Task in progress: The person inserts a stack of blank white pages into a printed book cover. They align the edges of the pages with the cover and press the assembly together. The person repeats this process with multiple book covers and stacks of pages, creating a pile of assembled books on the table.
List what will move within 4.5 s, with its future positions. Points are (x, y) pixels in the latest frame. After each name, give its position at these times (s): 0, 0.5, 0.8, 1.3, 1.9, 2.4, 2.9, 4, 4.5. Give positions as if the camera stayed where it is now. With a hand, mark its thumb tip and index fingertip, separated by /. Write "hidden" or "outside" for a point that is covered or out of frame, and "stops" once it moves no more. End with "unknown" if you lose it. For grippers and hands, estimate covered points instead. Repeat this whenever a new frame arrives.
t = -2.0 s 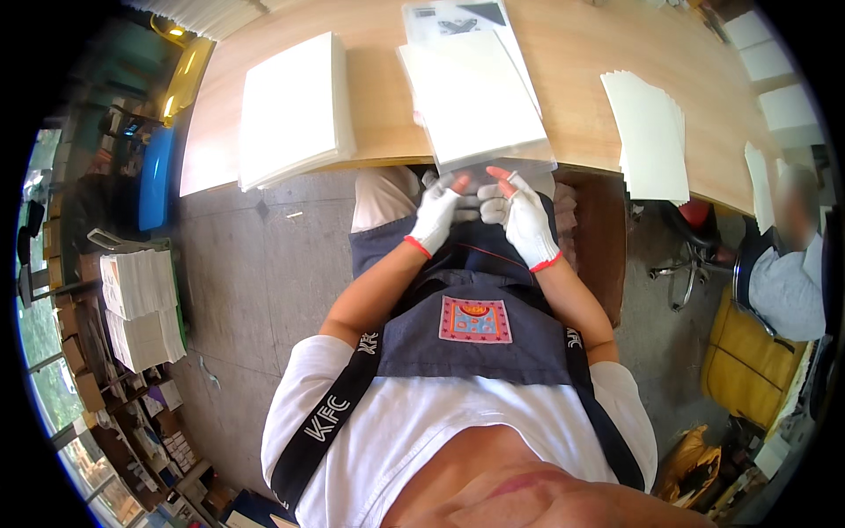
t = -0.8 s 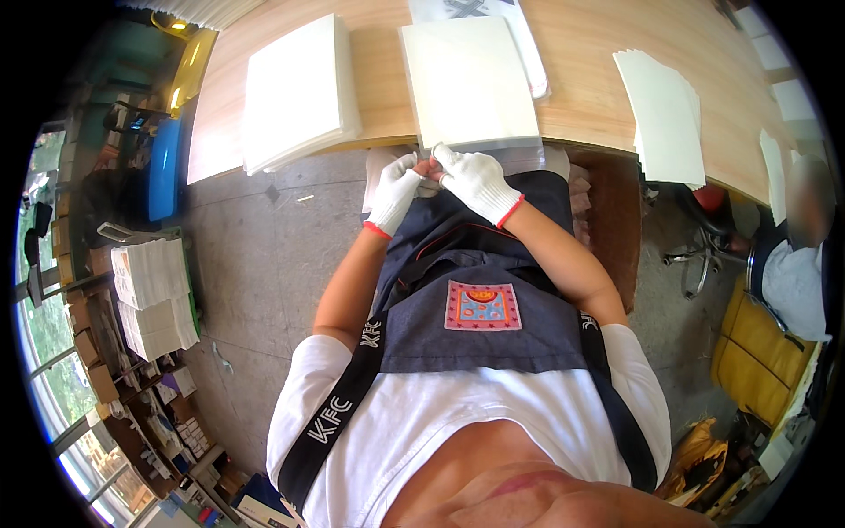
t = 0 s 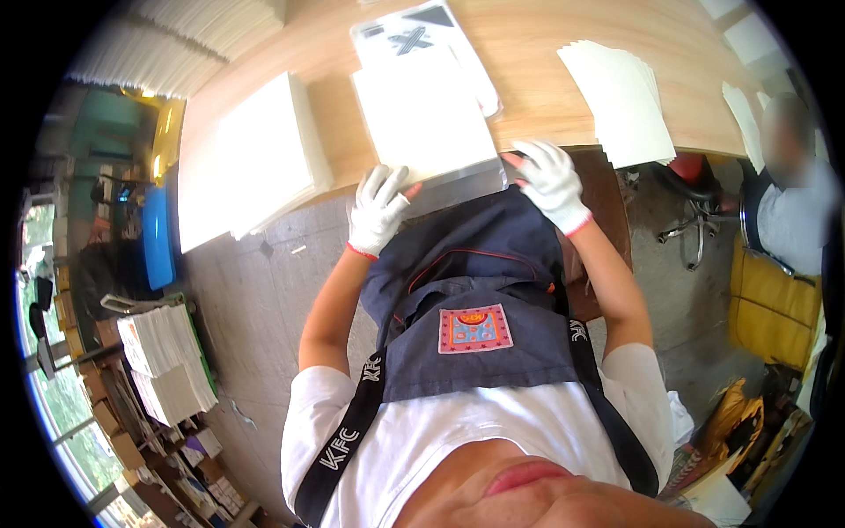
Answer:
white paper pack in clear sleeve: (425, 121) (419, 129) (420, 127) (263, 149) stops
bundle of white sheets: hidden hidden hidden hidden (625, 105) (627, 102) (521, 168) (496, 150) (488, 156)
printed clear plastic sleeve: (412, 48) (412, 48) (412, 48) (412, 48) (412, 48) (412, 48) (423, 62) (416, 66) (408, 86)
left hand: (408, 190)/(401, 190) (377, 191)/(373, 196) (382, 181)/(375, 174) (233, 220)/(225, 202) (321, 262)/(315, 245) (400, 151)/(407, 130) (396, 123)/(398, 104) (384, 109)/(399, 93) (421, 138)/(380, 122)
right hand: (521, 176)/(514, 160) (491, 160)/(502, 164) (498, 163)/(494, 175) (311, 170)/(322, 177) (627, 174)/(615, 177) (656, 139)/(650, 142) (601, 188)/(580, 167) (547, 196)/(539, 182) (535, 211)/(522, 204)

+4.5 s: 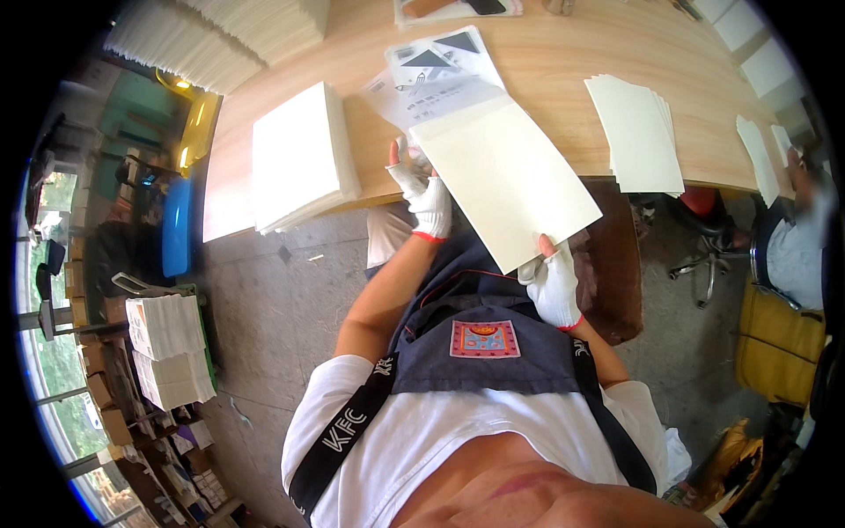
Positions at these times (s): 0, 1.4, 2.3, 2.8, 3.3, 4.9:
bundle of white sheets: (507, 180) (456, 130) (450, 137) (447, 153) (289, 149) (293, 154)
printed clear plastic sleeve: (438, 108) (455, 136) (451, 143) (446, 153) (287, 149) (293, 154)
left hand: (446, 159)/(409, 140) (432, 210)/(437, 216) (427, 216)/(419, 214) (404, 199)/(405, 196) (250, 210)/(248, 195) (420, 135)/(428, 122)
right hand: (548, 234)/(536, 228) (444, 217)/(450, 210) (516, 197)/(513, 186) (527, 185)/(525, 195) (342, 171)/(351, 180) (669, 164)/(661, 160)

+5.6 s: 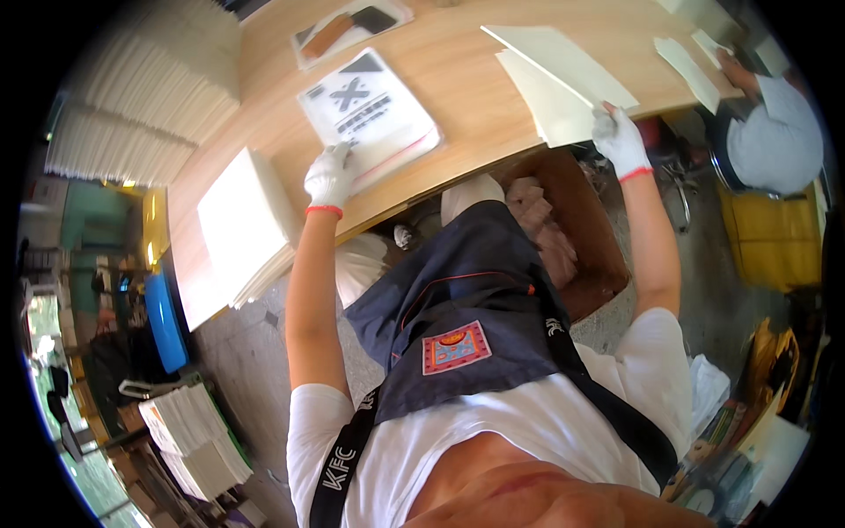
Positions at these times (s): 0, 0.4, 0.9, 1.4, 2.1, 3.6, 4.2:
bundle of white sheets: (562, 66) (488, 111) (543, 95) (542, 90) (447, 187) (415, 175) (381, 154)
printed clear plastic sleeve: (368, 117) (368, 117) (368, 117) (368, 117) (356, 113) (387, 148) (382, 159)
left hand: (346, 162)/(351, 151) (342, 172)/(346, 160) (342, 170)/(347, 158) (344, 168)/(348, 158) (346, 170)/(350, 159) (442, 221)/(437, 208) (390, 237)/(396, 237)
right hand: (608, 105)/(600, 103) (568, 139)/(558, 127) (593, 116)/(594, 120) (595, 106)/(597, 110) (519, 188)/(503, 173) (463, 215)/(455, 207) (406, 239)/(407, 230)

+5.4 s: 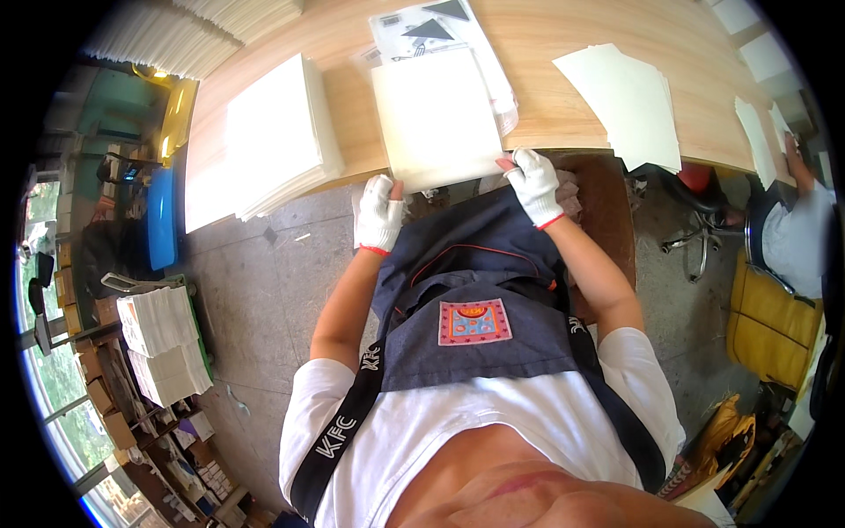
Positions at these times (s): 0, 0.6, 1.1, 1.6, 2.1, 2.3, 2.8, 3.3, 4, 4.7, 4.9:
bundle of white sheets: (437, 115) (412, 114) (273, 129) stops
printed clear plastic sleeve: (437, 117) (412, 114) (273, 129) stops
bundle of white sheets: (626, 103) (626, 103) (626, 103) (626, 103) (639, 107) (625, 102) (624, 99) (641, 84) (477, 65) (486, 71) (486, 75)
left hand: (404, 186)/(394, 192) (365, 163)/(358, 166) (236, 202)/(234, 190) (331, 234)/(329, 221) (378, 218)/(379, 207) (381, 218)/(384, 208) (389, 221)/(393, 212) (405, 190)/(412, 179) (382, 60)/(359, 33) (420, 61)/(411, 44) (422, 64)/(413, 50)
right hand: (503, 164)/(512, 165) (488, 165)/(479, 163) (328, 148)/(335, 160) (639, 181)/(628, 186) (631, 154)/(621, 156) (619, 155)/(610, 161) (627, 153)/(617, 151) (664, 122)/(661, 118) (565, 104)/(559, 101) (553, 82)/(561, 59) (550, 89)/(553, 71)

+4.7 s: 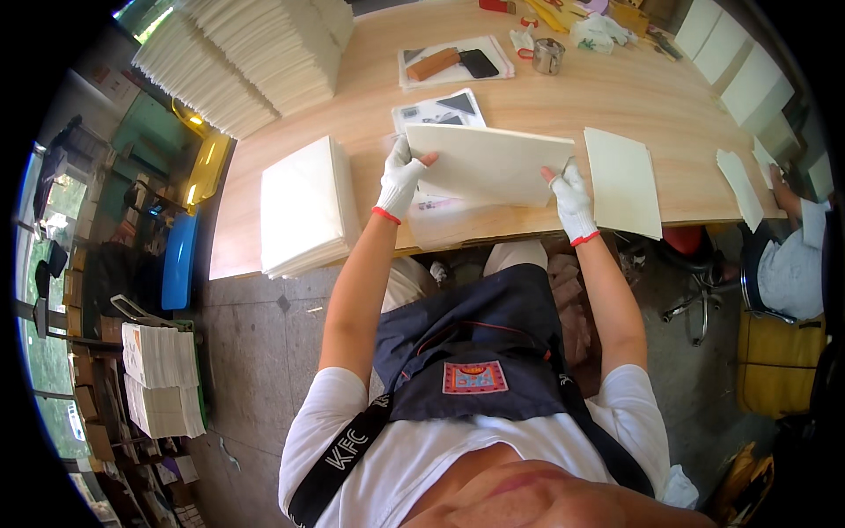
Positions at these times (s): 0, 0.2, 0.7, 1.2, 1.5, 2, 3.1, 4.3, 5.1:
bundle of white sheets: (488, 164) (488, 168) (534, 238) (527, 261) (508, 260) (506, 227) (490, 243) (453, 190) (448, 195)
printed clear plastic sleeve: (438, 121) (438, 121) (443, 161) (440, 155) (439, 153) (434, 154) (429, 176) (455, 194) (450, 201)
left hand: (434, 155)/(427, 138) (436, 157)/(429, 143) (444, 212)/(440, 189) (434, 215)/(439, 199) (424, 209)/(431, 196) (414, 197)/(424, 186) (450, 223)/(425, 207) (434, 264)/(438, 268) (419, 271)/(426, 260)
right hand: (545, 171)/(552, 149) (543, 178)/(545, 160) (602, 250)/(593, 230) (600, 269)/(582, 250) (580, 259)/(563, 242) (562, 257)/(561, 242) (551, 281)/(543, 264) (453, 267)/(453, 261) (544, 270)/(547, 252)

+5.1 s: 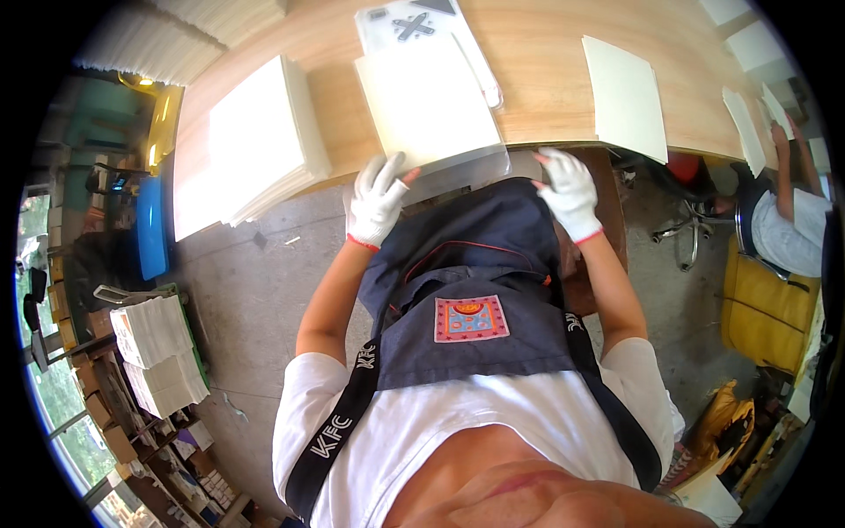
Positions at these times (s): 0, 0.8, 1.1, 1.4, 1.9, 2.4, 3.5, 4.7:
bundle of white sheets: (428, 103) (420, 113) (288, 118) (254, 136) stops
printed clear plastic sleeve: (430, 110) (420, 113) (288, 118) (254, 136) stops
bundle of white sheets: (627, 98) (627, 98) (627, 98) (627, 98) (627, 98) (631, 99) (546, 77) (514, 60)
left hand: (399, 189)/(406, 177) (385, 167)/(382, 165) (247, 191)/(245, 179) (226, 212)/(220, 196) (321, 226)/(318, 213) (405, 141)/(415, 133) (416, 95)/(410, 73) (297, 147)/(271, 122)
right hand: (539, 185)/(542, 166) (501, 148)/(496, 163) (378, 138)/(372, 143) (317, 142)/(327, 156) (618, 147)/(609, 150) (632, 138)/(619, 137) (591, 142)/(584, 136) (578, 100)/(576, 92)

